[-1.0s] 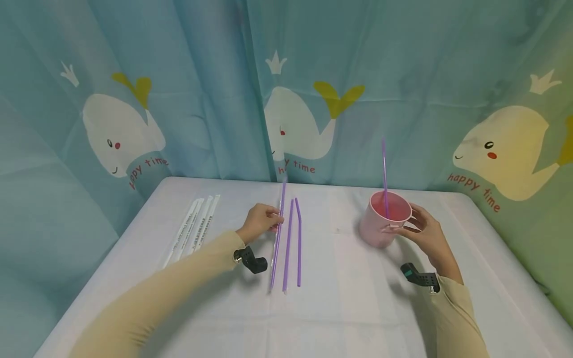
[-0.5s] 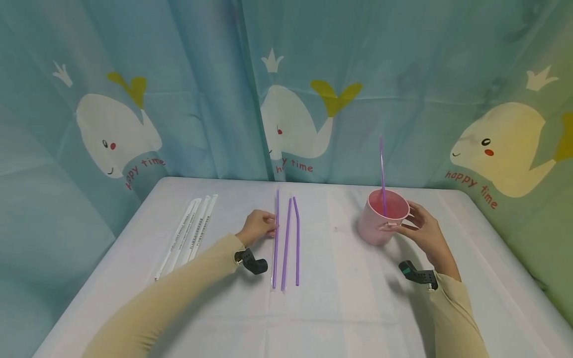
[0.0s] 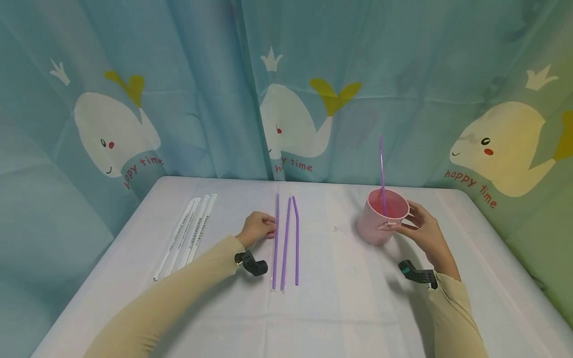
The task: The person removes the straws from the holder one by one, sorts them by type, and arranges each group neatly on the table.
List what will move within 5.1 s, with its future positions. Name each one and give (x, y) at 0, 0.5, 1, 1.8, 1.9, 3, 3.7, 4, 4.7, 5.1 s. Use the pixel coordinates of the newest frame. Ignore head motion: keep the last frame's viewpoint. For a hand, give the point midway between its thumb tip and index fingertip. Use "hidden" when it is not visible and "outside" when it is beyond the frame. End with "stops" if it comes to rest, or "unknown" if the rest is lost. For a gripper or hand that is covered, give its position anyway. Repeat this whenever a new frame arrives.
left hand: (276, 226) (276, 226) (274, 219) (292, 196) (295, 195) (345, 162) (379, 169) (384, 173) (385, 181) (383, 171)

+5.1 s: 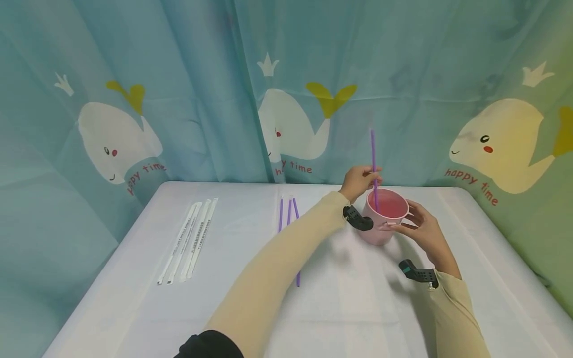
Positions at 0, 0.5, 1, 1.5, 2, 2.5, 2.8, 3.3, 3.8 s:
purple plastic straw: (374, 178) (374, 166) (371, 146) (364, 137) (341, 163) (306, 194) (290, 212) (274, 227) (267, 234)
left hand: (381, 171) (382, 157) (380, 137) (372, 128) (349, 154) (313, 182) (295, 197) (276, 210) (270, 218)

